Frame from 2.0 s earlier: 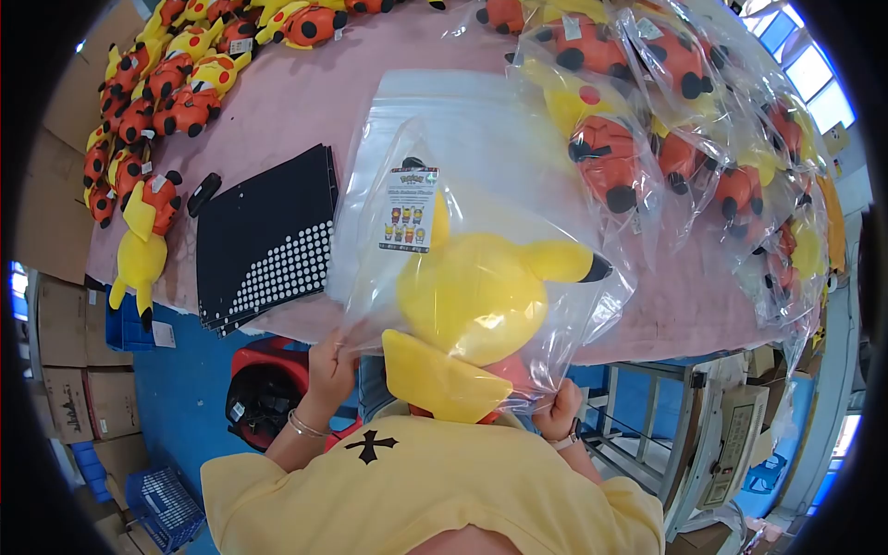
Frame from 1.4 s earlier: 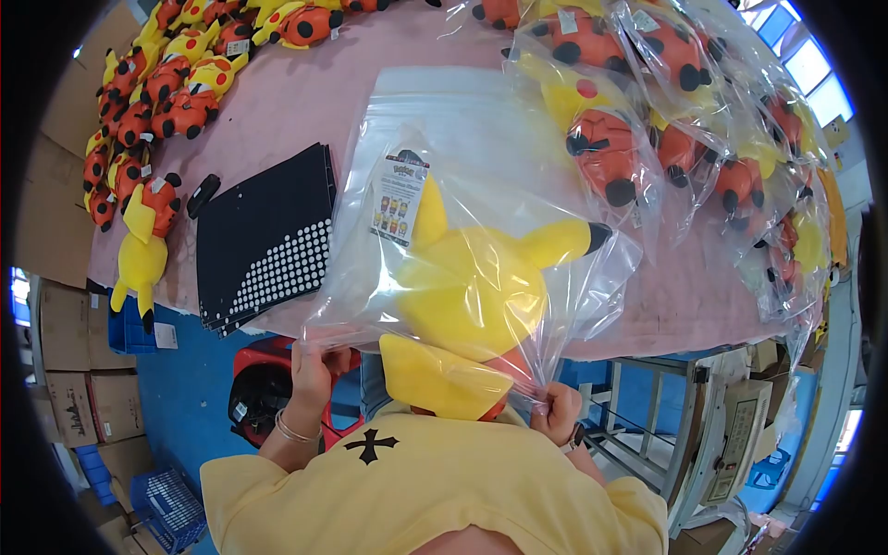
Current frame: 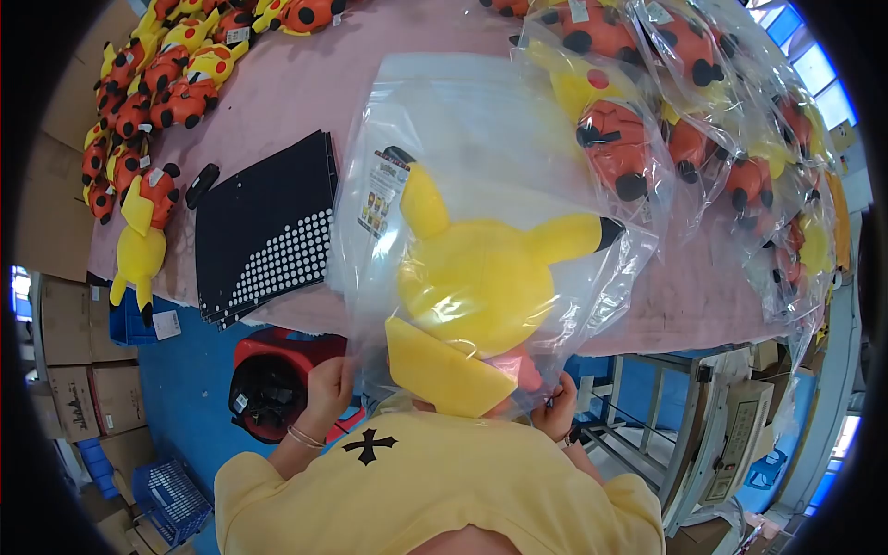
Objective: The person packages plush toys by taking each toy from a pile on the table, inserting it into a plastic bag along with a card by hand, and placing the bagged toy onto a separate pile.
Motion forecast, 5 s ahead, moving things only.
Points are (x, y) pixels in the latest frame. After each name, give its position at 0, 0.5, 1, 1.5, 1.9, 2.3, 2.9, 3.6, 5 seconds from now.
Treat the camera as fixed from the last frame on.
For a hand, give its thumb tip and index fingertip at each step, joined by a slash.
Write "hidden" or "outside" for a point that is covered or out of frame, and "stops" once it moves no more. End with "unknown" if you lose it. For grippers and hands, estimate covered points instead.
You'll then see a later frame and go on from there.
yellow Pikachu plush in orange outfit: (469, 316) (471, 317) (470, 315) (479, 278) (488, 132) (510, 149) (488, 35) (446, 207) (460, 212)
clear plastic bag: (479, 291) (478, 295) (477, 291) (473, 264) (488, 131) (511, 104) (488, 12) (464, 240) (465, 246)
left hand: (352, 367)/(357, 369) (381, 389)/(375, 390) (403, 388)/(402, 366) (381, 353)/(393, 347) (182, 44)/(177, 103) unknown
right hand: (540, 393)/(550, 374) (524, 399)/(533, 385) (505, 389)/(529, 361) (551, 366)/(592, 321) (752, 151)/(727, 99) unknown

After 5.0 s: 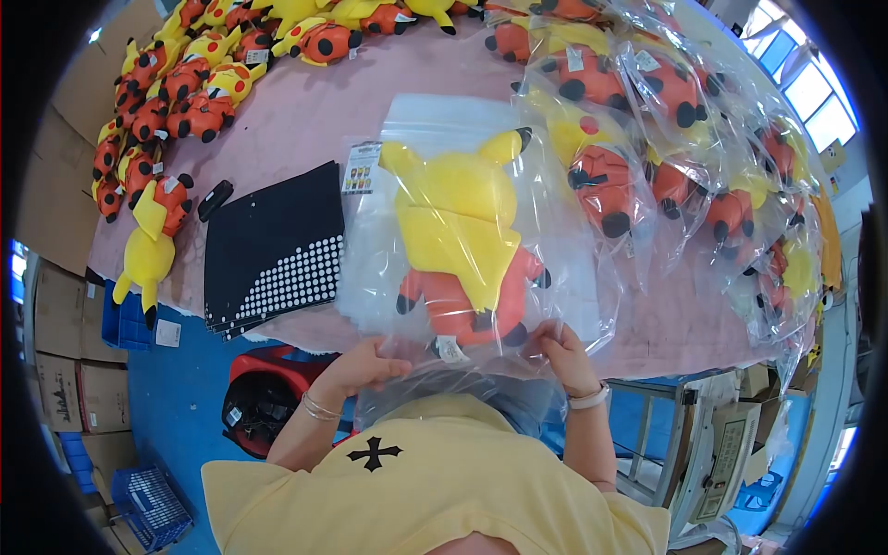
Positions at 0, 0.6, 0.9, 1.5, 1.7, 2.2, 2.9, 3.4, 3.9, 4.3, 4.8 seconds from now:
yellow Pikachu plush in orange outfit: (461, 243) (457, 253) (453, 247) (452, 190) (498, 87) (742, 41) (733, 66) stops
clear plastic bag: (463, 275) (464, 277) (461, 271) (475, 222) (519, 134) (739, 51) (731, 70) stops
yellow Pikachu plush in orange outfit: (318, 42) (318, 42) (318, 42) (318, 42) (318, 42) (318, 42) (318, 42) (318, 42) (320, 28) (316, 27) (276, 116)
left hand: (401, 362)/(404, 350) (440, 382)/(449, 352) (436, 378)/(441, 344) (440, 362)/(442, 327) (456, 346)/(455, 315) (441, 317)/(443, 304) (362, 254)/(367, 246) (278, 111)/(277, 108) (336, 35)/(329, 24) (310, 31)/(304, 30) (168, 168)/(167, 142)
right hand: (541, 340)/(533, 329) (509, 366)/(506, 328) (508, 368)/(510, 318) (565, 262)/(552, 215) (653, 96)/(650, 90) (781, 95)/(778, 92) (568, 296)/(565, 277) (517, 322)/(515, 303) (518, 288)/(526, 277) (521, 300)/(523, 282) (517, 340)/(516, 321)

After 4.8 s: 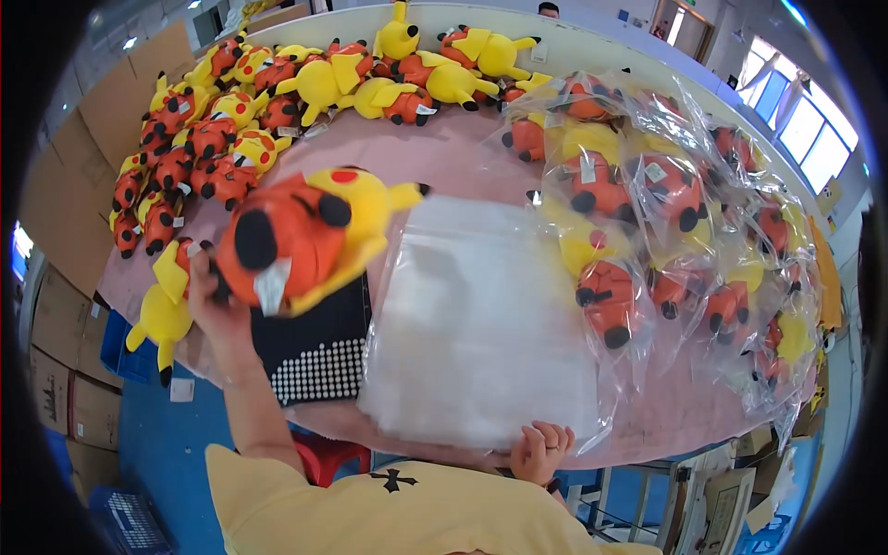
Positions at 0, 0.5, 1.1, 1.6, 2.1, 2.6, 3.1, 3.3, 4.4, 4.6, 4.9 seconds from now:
yellow Pikachu plush in orange outfit: (312, 233) (530, 490) (492, 466) (471, 470) (478, 469) (478, 459) stops
clear plastic bag: hidden hidden hidden hidden hidden (483, 364) (488, 358) (487, 362) (483, 369) (485, 380) (488, 386)
left hand: (211, 279)/(209, 252) (438, 484)/(456, 467) (441, 492)/(451, 473) (427, 507)/(438, 490) (417, 499)/(430, 484) (434, 432)/(447, 419) (440, 423)/(447, 412) (434, 414)/(438, 403) (428, 349)/(442, 328) (423, 362)/(439, 345) (402, 351)/(417, 339)
right hand: (523, 446)/(524, 432) (563, 493)/(582, 460) (508, 511)/(550, 456) (514, 511)/(547, 462) (528, 496)/(546, 458) (510, 439)/(511, 418) (515, 435)/(514, 417) (522, 433)/(519, 418) (577, 373)/(575, 368) (583, 369)/(584, 359) (587, 375)/(589, 368)

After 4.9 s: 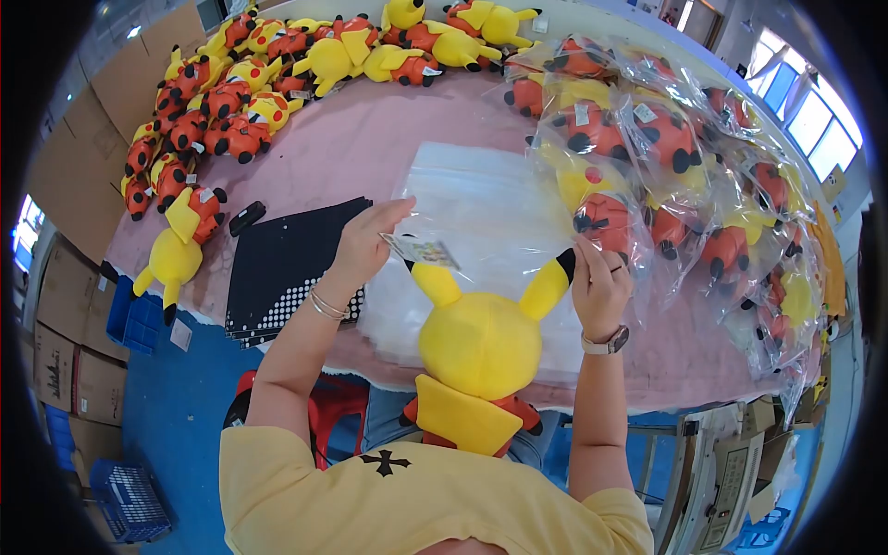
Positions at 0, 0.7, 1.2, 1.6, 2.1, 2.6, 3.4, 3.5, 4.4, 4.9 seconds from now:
yellow Pikachu plush in orange outfit: (476, 372) (476, 372) (476, 372) (476, 372) (476, 372) (476, 372) (477, 379) (476, 376) (494, 256) (491, 295)
clear plastic bag: (483, 266) (475, 272) (489, 288) (490, 296) (485, 306) (485, 311) (485, 350) (484, 351) (495, 249) (504, 203)
left hand: (399, 226)/(413, 208) (392, 324)/(400, 323) (401, 308)/(399, 300) (395, 301)/(388, 279) (398, 338)/(395, 312) (381, 363)/(381, 341) (389, 438)/(394, 417) (391, 446)/(400, 425) (386, 250)/(394, 256) outside/(354, 3)
right hand: (580, 252)/(581, 240) (558, 341)/(555, 334) (564, 340)/(572, 328) (560, 325)/(579, 308) (579, 333)/(592, 310) (563, 387)/(570, 370) (522, 458)/(529, 444) (520, 455)/(526, 442) (597, 299)/(591, 263) (737, 97)/(713, 86)

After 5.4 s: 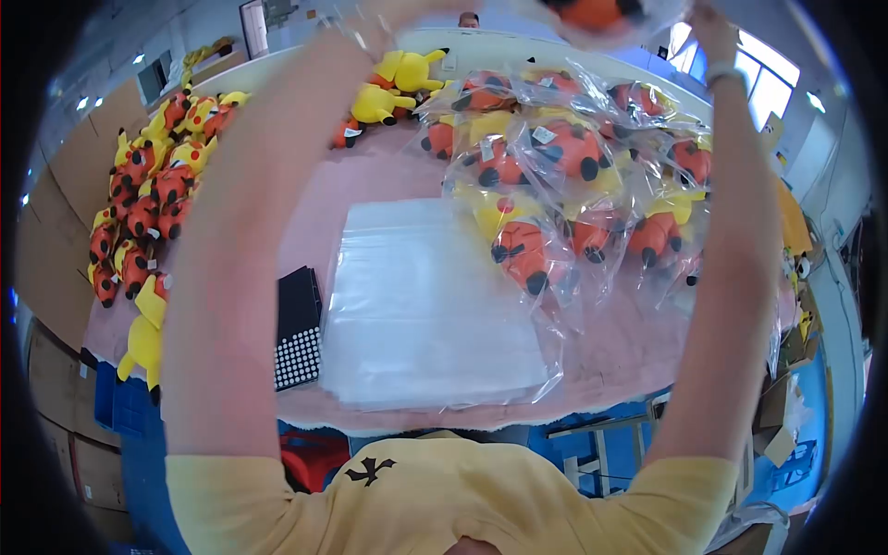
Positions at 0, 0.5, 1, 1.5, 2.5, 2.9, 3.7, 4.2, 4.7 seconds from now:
yellow Pikachu plush in orange outfit: (523, 174) (575, 91) (591, 97) stops
clear plastic bag: (517, 159) (578, 103) (593, 103) stops
yellow Pikachu plush in orange outfit: (201, 217) (201, 217) (201, 217) (211, 184) (199, 186) (439, 361) (432, 422) stops

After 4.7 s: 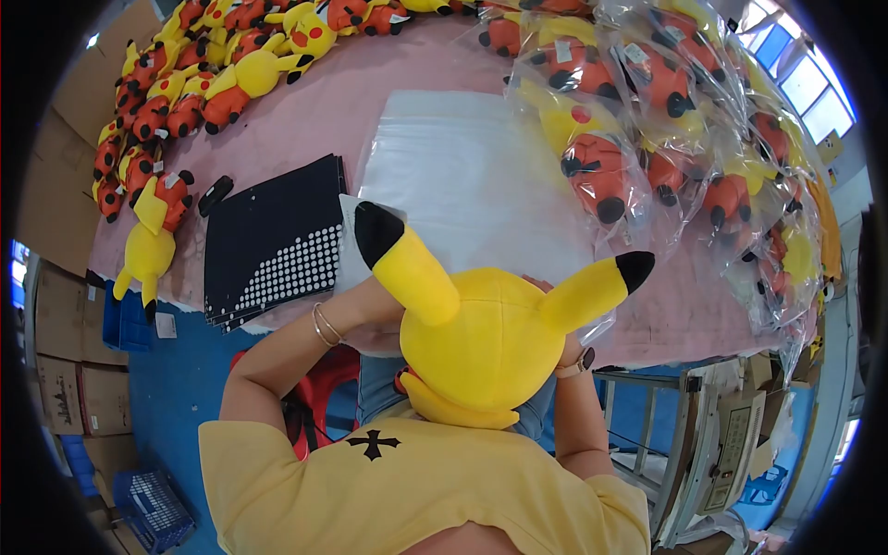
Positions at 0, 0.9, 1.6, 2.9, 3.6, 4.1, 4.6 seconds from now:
clear plastic bag: (469, 222) (465, 241) (502, 218) (493, 274) (496, 260) (484, 249) (463, 294)
left hand: (436, 310)/(450, 291) (414, 248)/(430, 233) (350, 201)/(402, 182) (407, 344)/(408, 344) (367, 267)/(354, 279) (384, 308)/(379, 317) (395, 339)/(389, 348)
right hand: (519, 313)/(513, 286) (549, 277)/(549, 269) (639, 242)/(641, 226) (615, 330)/(637, 329) (620, 277)/(630, 277) (627, 244)/(641, 241) (603, 367)/(610, 360)

